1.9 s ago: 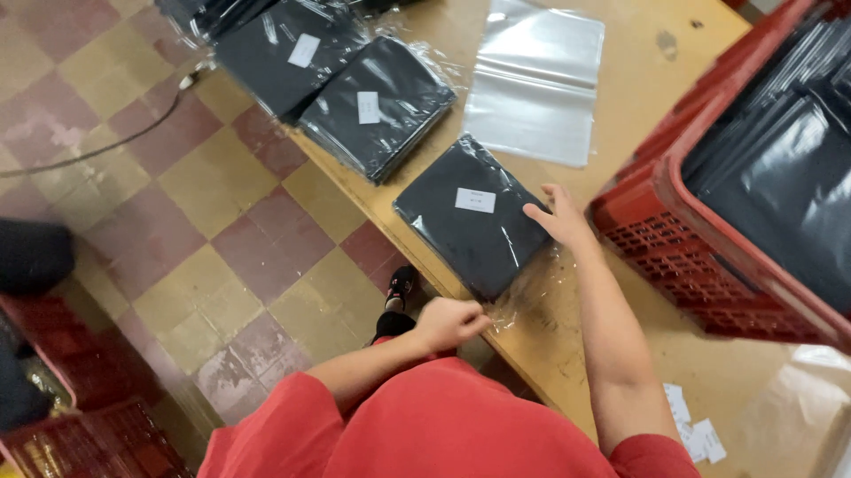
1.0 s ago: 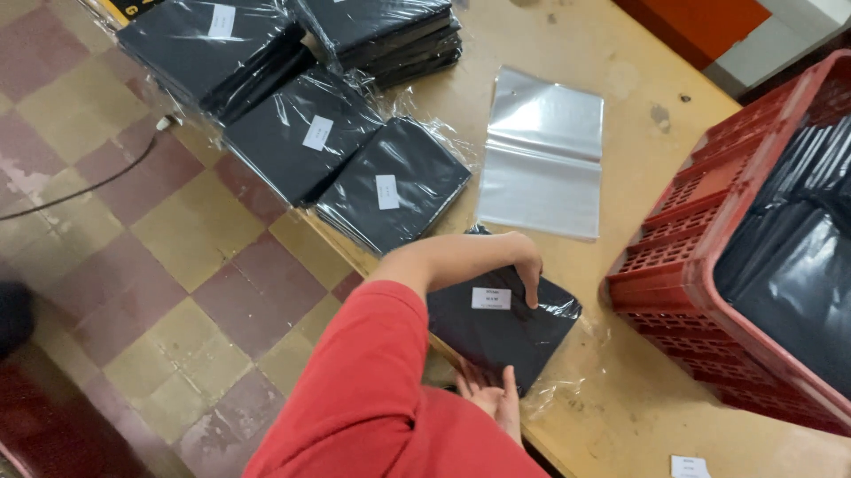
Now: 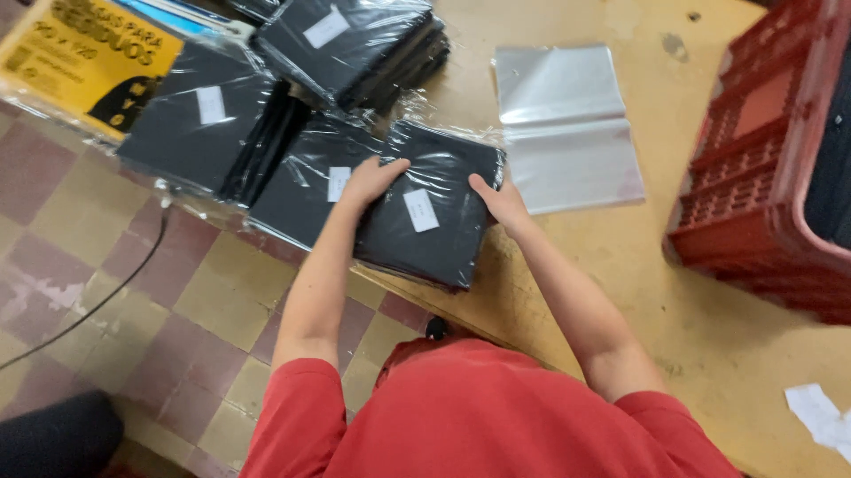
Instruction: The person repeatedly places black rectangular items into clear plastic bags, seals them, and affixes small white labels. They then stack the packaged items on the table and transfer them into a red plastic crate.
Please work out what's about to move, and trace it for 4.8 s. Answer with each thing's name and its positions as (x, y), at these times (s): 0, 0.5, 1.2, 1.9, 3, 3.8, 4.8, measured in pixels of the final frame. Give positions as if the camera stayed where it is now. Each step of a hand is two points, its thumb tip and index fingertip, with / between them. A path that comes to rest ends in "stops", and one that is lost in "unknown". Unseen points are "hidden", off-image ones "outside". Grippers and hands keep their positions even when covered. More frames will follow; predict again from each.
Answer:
single clear plastic bag: (565, 127) (564, 123) (574, 119) (570, 106) (567, 102) (575, 271) hidden
left hand: (409, 162)/(383, 162) (418, 159)/(394, 129) (557, 175)/(547, 171) (551, 150)/(551, 138) (512, 67)/(510, 72) (585, 132)/(587, 128) outside
right hand: (470, 171)/(482, 183) (526, 209)/(538, 201) (570, 177)/(564, 175) (625, 115)/(628, 115) (583, 123)/(584, 124) (681, 273)/(684, 273) outside

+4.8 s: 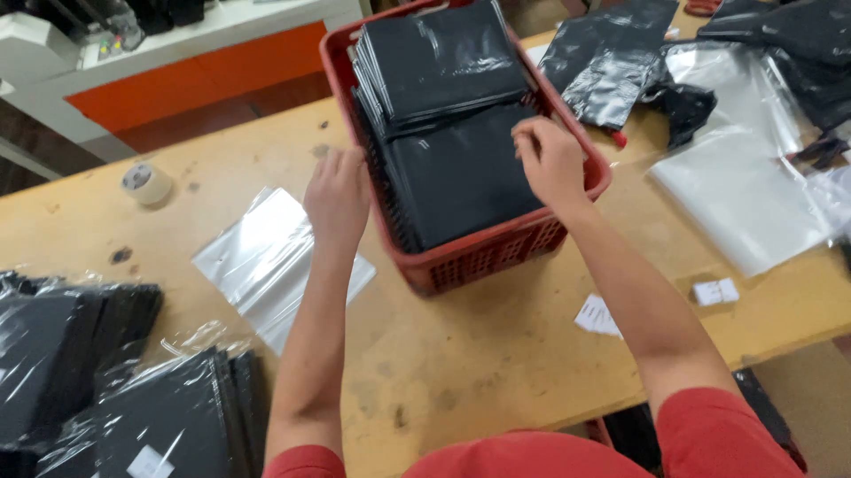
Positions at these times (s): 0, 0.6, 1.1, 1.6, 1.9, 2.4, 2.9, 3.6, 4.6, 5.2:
bundle of folded black bags: (443, 60) (452, 54) (449, 52) (453, 71) (424, 163) (479, 365) (483, 373) stops
left hand: (359, 170)/(358, 165) (417, 120)/(416, 100) (416, 96)/(414, 86) (404, 130)/(402, 124) (357, 259)/(357, 247) (416, 395)/(411, 393) (428, 269)/(414, 267) (444, 210)/(442, 193) (530, 185)/(514, 167) (494, 197)/(492, 189)
right hand: (515, 137)/(515, 142) (516, 70)/(521, 70) (500, 53)/(517, 62) (510, 69)/(503, 72) (476, 150)/(474, 149) (521, 378)/(523, 349) (554, 245)/(562, 253) (556, 177)/(562, 166) (558, 151)/(543, 151) (529, 157)/(531, 140)

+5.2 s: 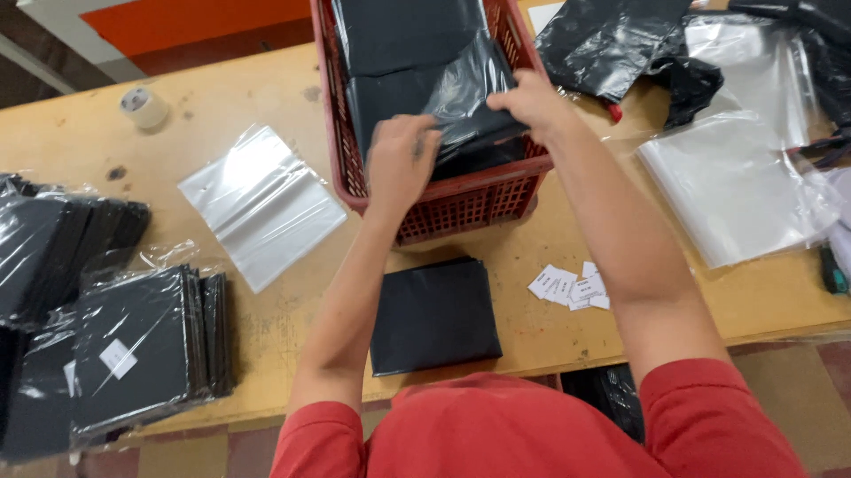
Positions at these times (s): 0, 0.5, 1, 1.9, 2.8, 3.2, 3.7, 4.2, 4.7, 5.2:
bundle of folded black bags: (439, 113) (404, 182) (426, 295) (440, 301) (440, 301) (440, 301) (440, 301) (440, 301) hidden hidden
bundle of folded black bags: hidden hidden hidden (430, 155) (438, 118) (445, 114) (434, 143) (422, 295) stops
left hand: (435, 136)/(437, 129) (287, 235)/(375, 214) (367, 306)/(359, 295) (368, 261)/(349, 244) (376, 139)/(373, 142) (393, 121)/(376, 118) (362, 146)/(344, 147) (357, 296)/(352, 293) (357, 291)/(358, 288) (384, 306)/(363, 288)
right hand: (485, 103)/(494, 86) (449, 137)/(471, 132) (476, 306)/(481, 285) (488, 281)/(496, 267) (507, 118)/(505, 91) (503, 120)/(505, 97) (510, 102)/(525, 96) (479, 283)/(485, 274) (473, 297)/(495, 284) (454, 313)/(478, 276)

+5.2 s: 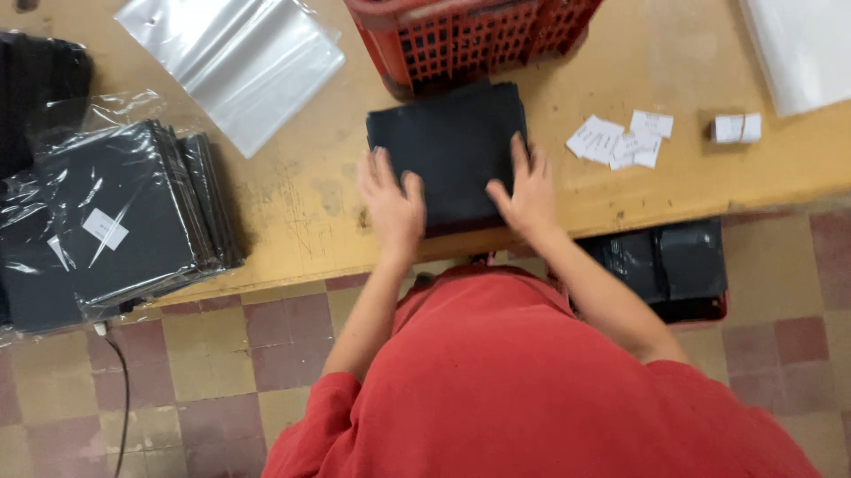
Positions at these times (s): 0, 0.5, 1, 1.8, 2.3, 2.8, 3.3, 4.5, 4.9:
single clear plastic bag: hidden hidden hidden (304, 119) (312, 135) (316, 133) stops
bundle of folded black bags: (449, 155) (450, 168) (475, 186) (442, 193) (411, 209) (415, 210) stops
left hand: (407, 175)/(380, 153) (407, 145)/(374, 156) (440, 161)/(405, 142) (312, 152)/(313, 149) (332, 168)/(333, 164) (333, 157)/(331, 152) (336, 158)/(336, 156) (336, 171)/(330, 166) (330, 166)/(331, 166)
right hand: (488, 181)/(518, 137) (476, 181)/(492, 116) (469, 164)/(427, 116) (457, 189)/(459, 164) (435, 212)/(439, 205) (441, 217)/(444, 212) stops

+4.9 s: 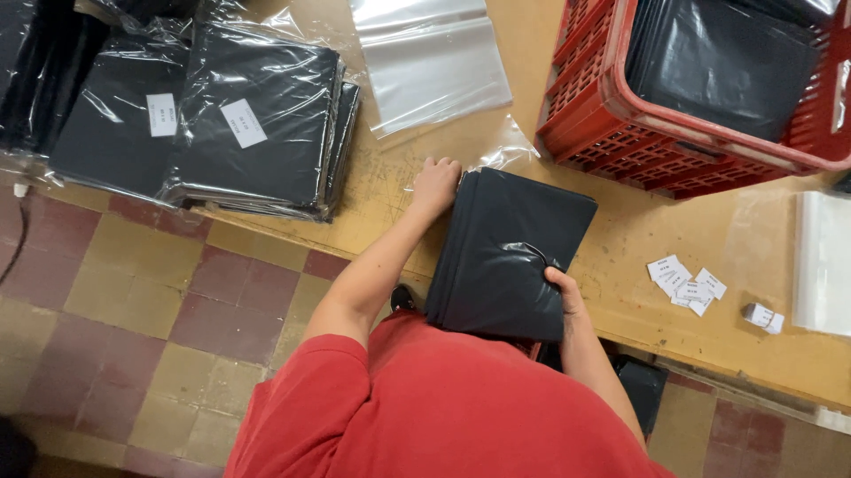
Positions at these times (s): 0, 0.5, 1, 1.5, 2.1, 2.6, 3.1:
bundle of folded black bags: (512, 254) (509, 246) (505, 247) (505, 251) (496, 242) stops
left hand: (457, 181)/(455, 181) (448, 176)/(449, 169) (440, 169)/(437, 161) (437, 187)/(437, 183) (484, 174)/(474, 168) (508, 159)/(499, 162) (519, 170)/(517, 166)
right hand: (543, 278)/(533, 273) (540, 265)/(536, 260) (535, 260)/(529, 259) (533, 262)/(530, 257) (521, 212)/(517, 203) (494, 196)/(504, 167) (500, 195)/(510, 159)

